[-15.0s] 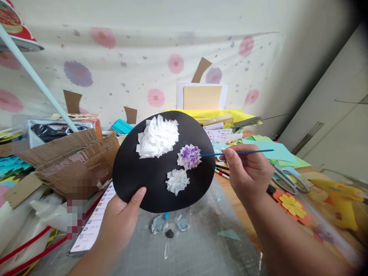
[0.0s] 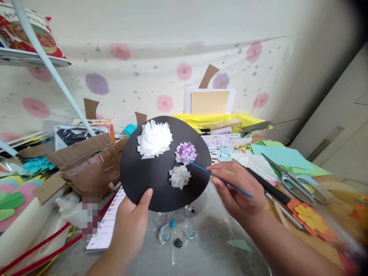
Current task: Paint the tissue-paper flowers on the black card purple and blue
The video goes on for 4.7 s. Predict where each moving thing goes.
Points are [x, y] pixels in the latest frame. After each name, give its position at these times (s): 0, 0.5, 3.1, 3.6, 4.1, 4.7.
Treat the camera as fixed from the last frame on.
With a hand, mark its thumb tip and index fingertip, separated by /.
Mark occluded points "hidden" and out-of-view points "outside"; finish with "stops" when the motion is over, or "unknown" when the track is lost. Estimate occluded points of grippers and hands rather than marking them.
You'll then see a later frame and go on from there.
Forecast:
thin blue paintbrush: [220, 179] [213, 186] [210, 182] [215, 180] [226, 168] [228, 159]
right hand: [213, 178]/[209, 176] [207, 184]/[202, 182] [209, 183]/[206, 183] [215, 182]/[210, 180] [225, 169]/[221, 166] [229, 157]/[227, 156]

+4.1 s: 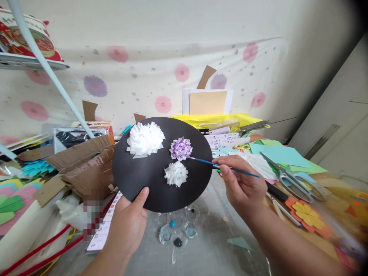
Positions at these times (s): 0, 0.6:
thin blue paintbrush: [224, 167] [226, 159]
right hand: [223, 168]/[219, 166] [227, 156]/[225, 156]

